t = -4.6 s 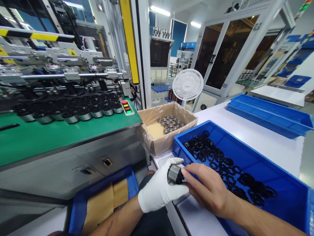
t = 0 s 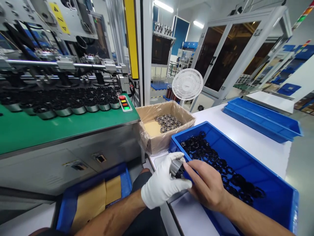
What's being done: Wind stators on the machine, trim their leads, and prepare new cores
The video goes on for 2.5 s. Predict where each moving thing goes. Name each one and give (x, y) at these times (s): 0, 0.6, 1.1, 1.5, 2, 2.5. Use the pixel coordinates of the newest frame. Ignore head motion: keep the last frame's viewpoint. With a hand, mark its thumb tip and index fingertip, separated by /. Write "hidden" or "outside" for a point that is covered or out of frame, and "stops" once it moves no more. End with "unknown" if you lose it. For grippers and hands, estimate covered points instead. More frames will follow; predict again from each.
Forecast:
steel stator core: (176, 167) (176, 167) (172, 171) (163, 171) (168, 174) (169, 176)
black plastic end cap: (181, 172) (180, 171) (168, 172) (158, 172) (162, 173) (164, 175)
left hand: (192, 184)/(181, 156) (187, 177)/(181, 157) (177, 175)/(179, 162) (177, 182)/(169, 158) (184, 198)/(175, 161) (187, 202)/(178, 165)
right hand: (189, 182)/(183, 165) (184, 180)/(180, 164) (200, 143)/(201, 141) (192, 157)/(194, 154) (183, 183)/(181, 173) (183, 186)/(178, 175)

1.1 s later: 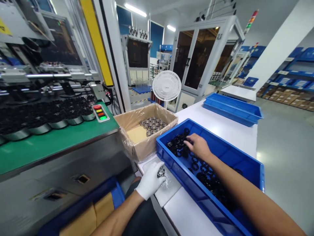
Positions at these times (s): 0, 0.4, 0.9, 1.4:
steel stator core: (161, 172) (148, 175) (152, 178) (154, 179)
black plastic end cap: (153, 175) (142, 178) (146, 178) (148, 179)
left hand: (166, 175)/(167, 162) (162, 183)/(154, 160) (168, 198)/(159, 163) (171, 200)/(162, 166)
right hand: (184, 139)/(185, 137) (180, 154)/(181, 150) (168, 182)/(163, 173) (167, 185)/(160, 177)

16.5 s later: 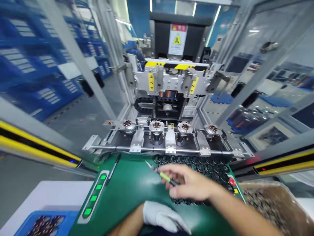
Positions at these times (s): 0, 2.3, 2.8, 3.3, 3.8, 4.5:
wire cutters with green-black handles: (164, 176) (157, 203) stops
copper-wound stator: (128, 124) (119, 113) (122, 199) (124, 195) stops
left hand: (170, 232)/(181, 232) (125, 122)/(123, 121) (124, 207)/(122, 200) (118, 214)/(113, 206) (117, 215)/(115, 208) (118, 214)/(115, 210)
right hand: (169, 203)/(156, 174) (208, 234)/(199, 214) (162, 131)/(157, 124) (156, 129)/(166, 125) (154, 124)/(162, 125) (149, 139)/(152, 138)

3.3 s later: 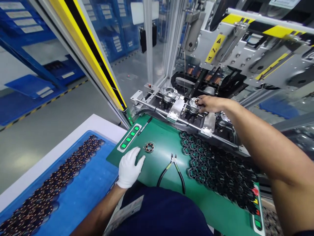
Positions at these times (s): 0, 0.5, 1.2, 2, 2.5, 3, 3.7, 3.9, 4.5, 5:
copper-wound stator: (196, 102) (198, 101) (203, 97) (175, 133) (161, 150) stops
copper-wound stator: (226, 117) (226, 117) (226, 117) (226, 117) (229, 113) (229, 114) (231, 113) (236, 111) (147, 150) (145, 154)
copper-wound stator: (265, 131) (265, 131) (265, 131) (265, 131) (265, 131) (265, 131) (265, 131) (265, 131) (259, 132) (254, 137)
left hand: (143, 156)/(140, 149) (143, 156)/(141, 151) (143, 156)/(141, 153) (188, 142)/(188, 124) (225, 121)/(225, 115) (224, 121)/(224, 116) (228, 119)/(227, 114) (234, 117)/(231, 115) (143, 155)/(150, 152) (144, 159)/(147, 158)
right hand: (194, 105)/(205, 106) (196, 98)/(201, 104) (195, 109)/(194, 109) (187, 170)/(190, 155) (188, 174)/(192, 154) unknown

